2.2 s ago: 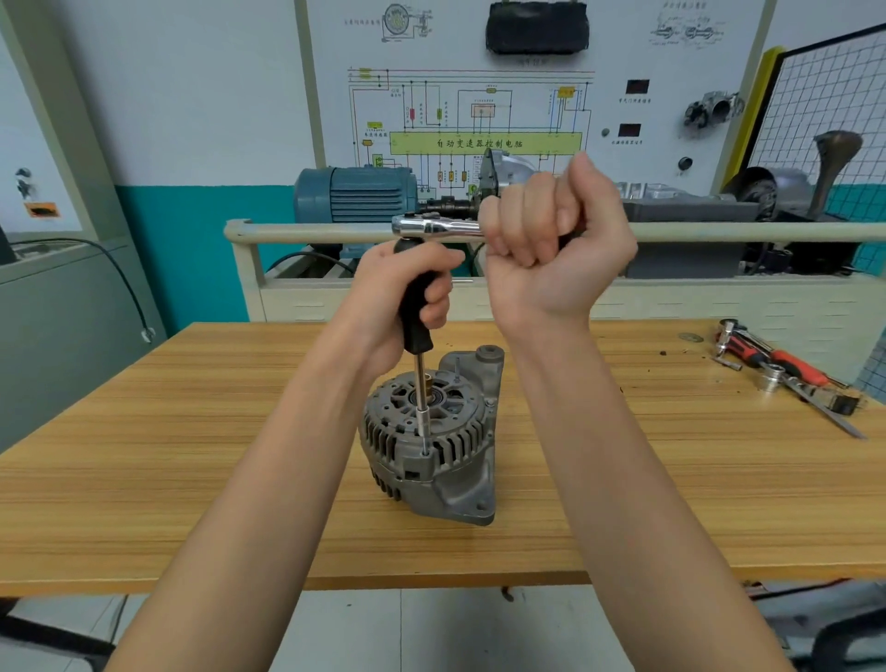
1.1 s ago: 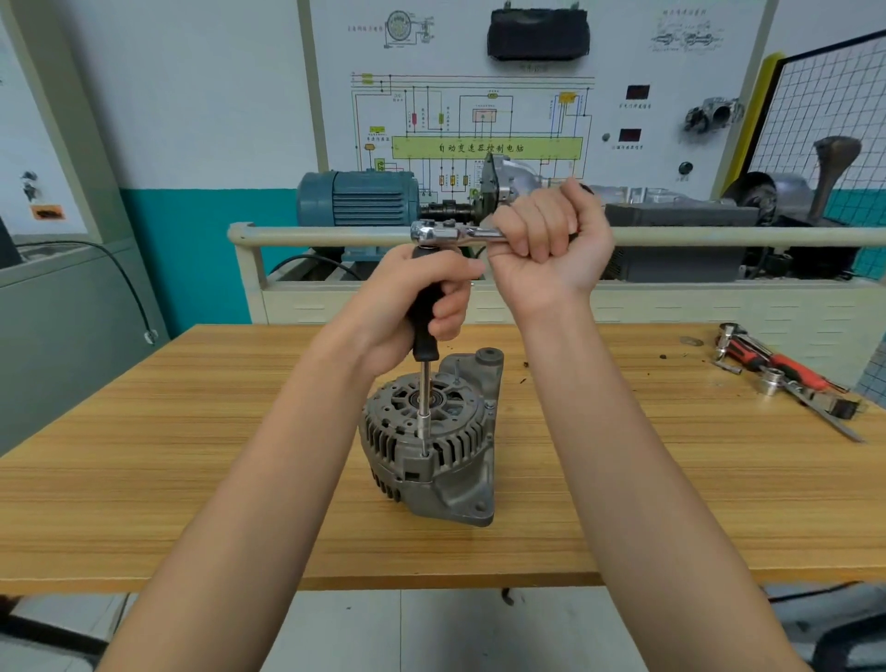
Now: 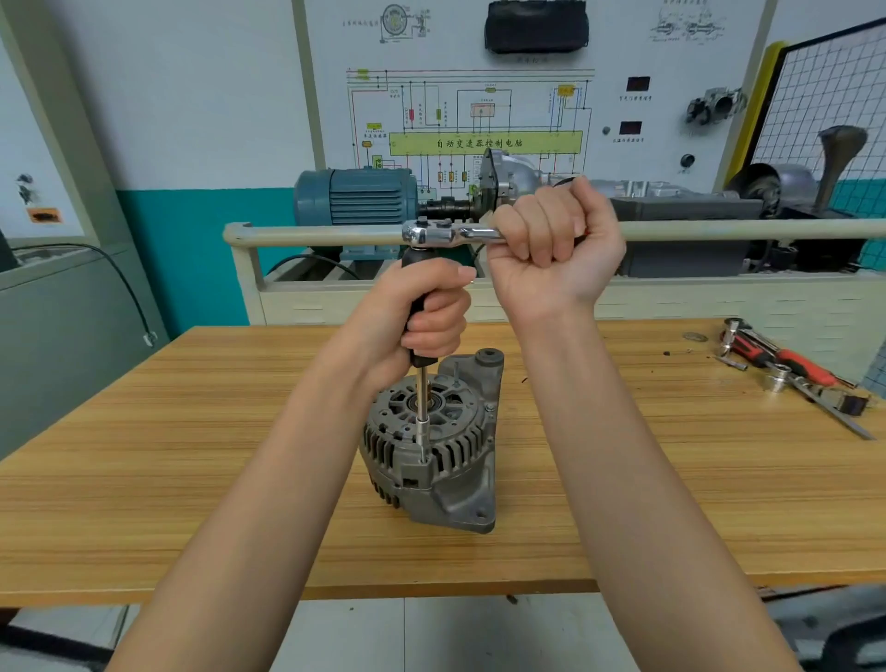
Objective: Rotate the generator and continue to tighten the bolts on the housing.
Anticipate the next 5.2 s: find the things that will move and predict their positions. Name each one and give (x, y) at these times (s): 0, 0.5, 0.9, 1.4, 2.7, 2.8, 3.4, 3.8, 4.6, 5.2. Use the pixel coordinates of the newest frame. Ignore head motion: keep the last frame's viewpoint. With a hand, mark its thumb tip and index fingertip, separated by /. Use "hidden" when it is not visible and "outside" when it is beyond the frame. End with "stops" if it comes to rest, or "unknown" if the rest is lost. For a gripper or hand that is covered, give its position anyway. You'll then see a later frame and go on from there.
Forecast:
red-handled ratchet with black socket driver: (425, 249) (408, 250) (421, 248) (412, 253) (416, 245) (416, 244) (406, 250) (404, 248) (425, 251) (416, 253)
left hand: (478, 283)/(429, 308) (444, 269)/(418, 283) (481, 281)/(426, 300) (447, 272)/(421, 283) (478, 277)/(421, 293) (468, 267)/(425, 282) (463, 268)/(430, 279) (449, 268)/(418, 283) (487, 287)/(431, 301) (456, 276)/(430, 285)
right hand: (560, 182)/(577, 234) (493, 193)/(514, 230) (550, 182)/(568, 235) (501, 200)/(517, 240) (548, 176)/(567, 226) (554, 175)/(573, 227) (537, 158)/(548, 239) (545, 168)/(557, 240) (550, 182)/(569, 236) (502, 186)/(513, 243)

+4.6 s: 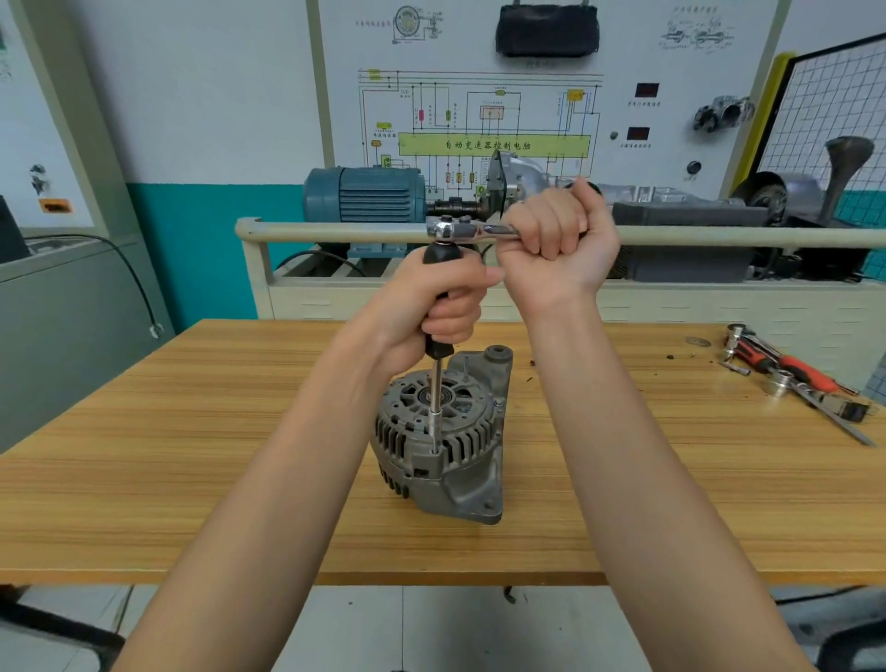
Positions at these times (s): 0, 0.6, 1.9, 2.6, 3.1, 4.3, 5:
red-handled ratchet with black socket driver: (444, 247) (438, 247) (440, 241) (428, 240) (428, 242) (390, 205) (373, 341)
left hand: (504, 282)/(451, 294) (471, 272)/(447, 280) (489, 267)/(441, 280) (480, 264)/(448, 280) (459, 261)/(437, 264) (435, 221)/(404, 233) (424, 354)/(383, 370)
right hand: (566, 183)/(585, 235) (527, 183)/(539, 238) (563, 183)/(583, 228) (569, 154)/(578, 231) (540, 165)/(551, 223) (535, 123)/(524, 153) (415, 442)/(420, 435)

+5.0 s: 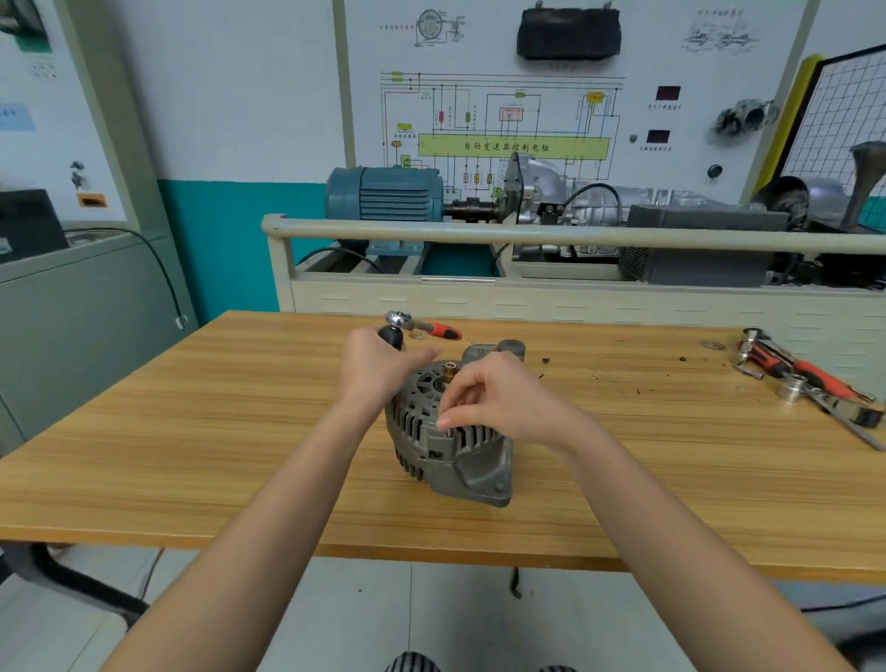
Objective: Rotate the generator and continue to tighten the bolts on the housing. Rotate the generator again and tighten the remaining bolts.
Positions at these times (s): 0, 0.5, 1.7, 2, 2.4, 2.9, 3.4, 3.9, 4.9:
red-handled ratchet with black socket driver: (393, 331) (400, 350) (396, 351) (396, 348) (401, 345) (386, 338) (400, 351) (394, 348) (459, 265)
long silver bolt: (442, 428) (460, 374) (603, 433) (597, 435) hidden hidden hidden (591, 426) hidden
left hand: (441, 345)/(402, 358) (431, 368)/(405, 373) (411, 371)/(401, 373) (413, 368)/(400, 371) (424, 358)/(401, 367) (410, 352)/(393, 360) (414, 356)/(407, 371) (409, 356)/(397, 367) (493, 280)/(472, 284)
right hand: (430, 426)/(435, 419) (460, 340)/(443, 336) (601, 442)/(604, 436) (605, 439)/(606, 438) (522, 340)/(522, 331) (505, 351)/(506, 354) (511, 372)/(493, 378) (504, 384)/(487, 390) (579, 181)/(569, 208)

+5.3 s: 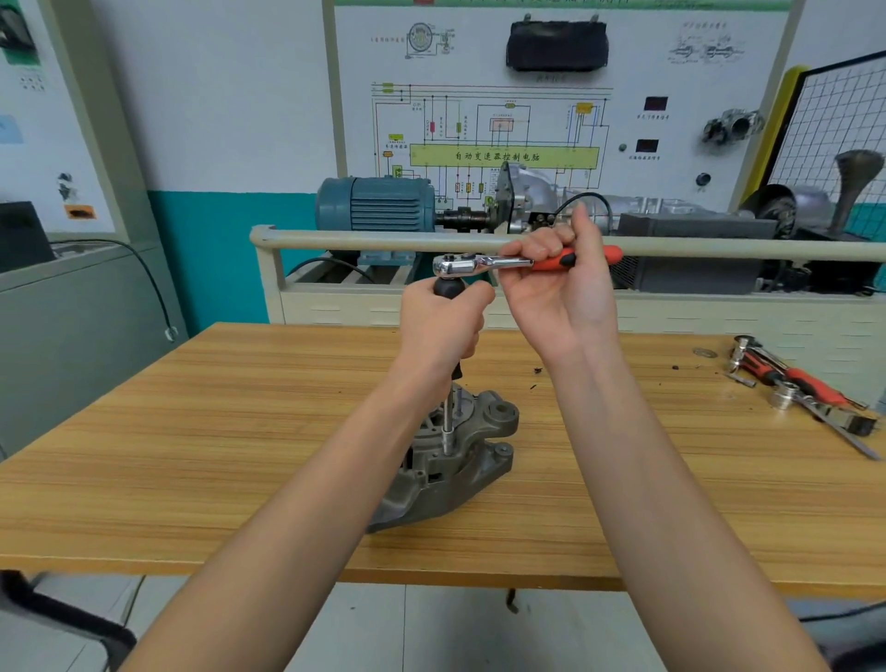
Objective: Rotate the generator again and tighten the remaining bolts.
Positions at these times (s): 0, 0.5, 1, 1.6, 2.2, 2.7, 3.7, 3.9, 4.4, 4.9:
left hand: (483, 300)/(460, 302) (507, 303)/(465, 318) (486, 308)/(450, 316) (499, 307)/(474, 316) (485, 309)/(466, 310) (503, 311)/(469, 321) (509, 307)/(481, 314) (509, 306)/(468, 314) (479, 298)/(456, 308) (509, 306)/(470, 316)
right hand: (570, 205)/(566, 239) (585, 206)/(592, 255) (564, 210)/(573, 267) (553, 217)/(573, 266) (584, 230)/(596, 287) (566, 216)/(580, 272) (616, 203)/(593, 285) (577, 217)/(586, 273) (532, 227)/(516, 302) (575, 227)/(593, 278)

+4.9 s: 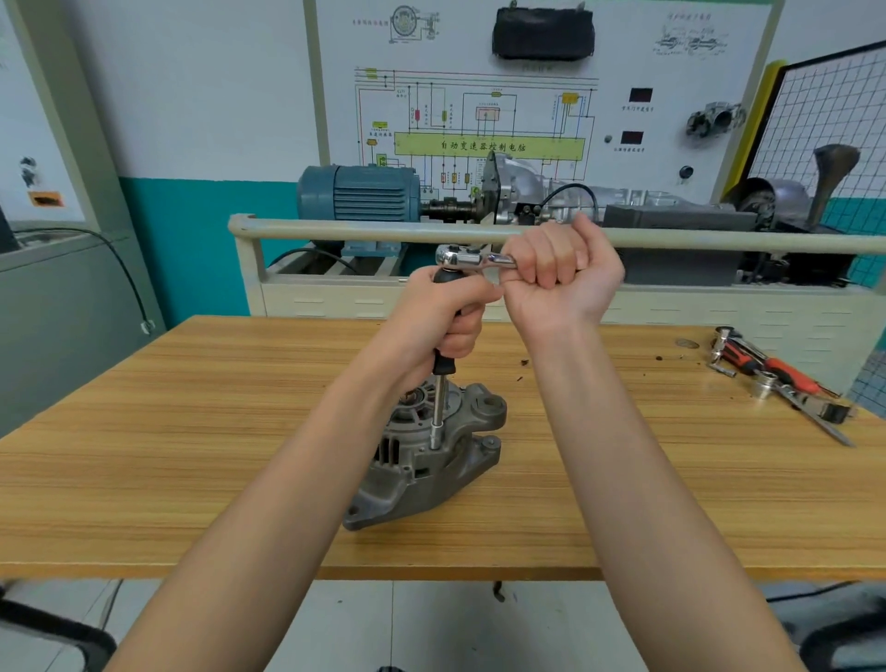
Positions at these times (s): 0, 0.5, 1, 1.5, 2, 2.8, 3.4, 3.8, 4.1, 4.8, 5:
red-handled ratchet with black socket driver: (450, 270) (439, 272) (438, 270) (446, 274) (444, 269) (448, 273) (429, 271) (447, 269) (441, 268) (449, 269) (431, 268)
left hand: (496, 296)/(457, 306) (471, 293)/(448, 298) (482, 291)/(442, 305) (481, 294)/(456, 300) (485, 287)/(453, 297) (497, 303)/(456, 316) (464, 284)/(458, 300) (499, 300)/(451, 315) (470, 283)/(460, 299) (500, 297)/(451, 314) (469, 291)/(440, 300)
right hand: (563, 215)/(582, 267) (543, 210)/(544, 298) (558, 210)/(578, 265) (537, 223)/(531, 310) (565, 214)/(583, 269) (554, 209)/(572, 263) (468, 224)/(473, 290) (553, 211)/(568, 263) (510, 213)/(489, 280) (565, 211)/(582, 266) (549, 195)/(553, 273)

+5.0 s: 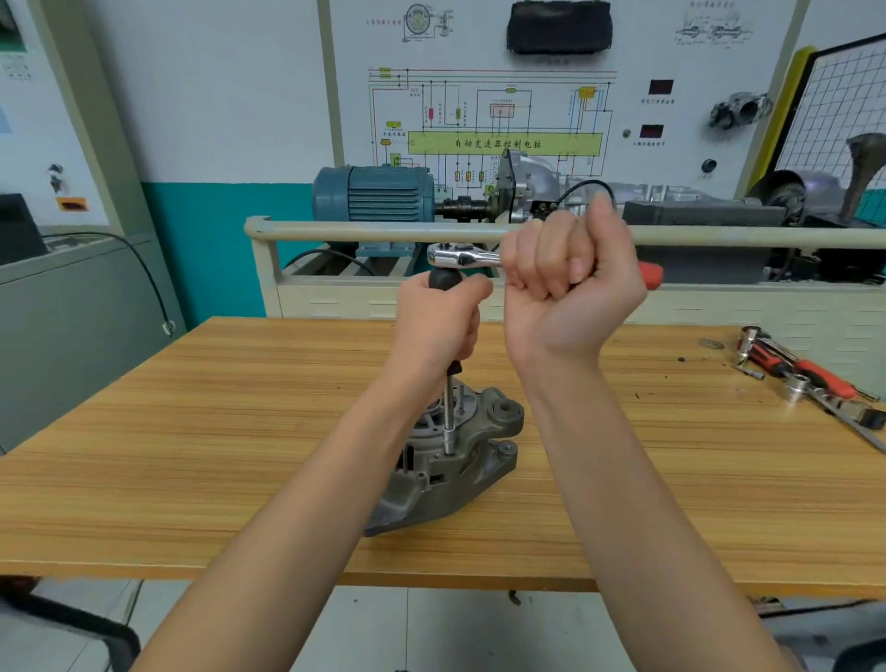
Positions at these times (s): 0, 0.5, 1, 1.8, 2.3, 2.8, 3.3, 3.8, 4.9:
red-handled ratchet with black socket driver: (446, 272) (442, 275) (447, 270) (456, 270) (460, 274) (464, 272) (453, 274) (451, 270) (458, 269)
left hand: (485, 294)/(455, 304) (500, 308)/(461, 316) (481, 289)/(464, 295) (506, 292)/(461, 310) (497, 292)/(470, 307) (509, 296)/(466, 315) (490, 294)/(469, 306) (494, 293)/(462, 312) (492, 287)/(472, 294)
right hand: (570, 194)/(575, 277) (572, 196)/(587, 281) (540, 197)/(533, 278) (585, 209)/(605, 273) (544, 222)/(543, 309) (592, 211)/(611, 274) (530, 223)/(523, 305) (584, 207)/(600, 277) (556, 212)/(552, 293)

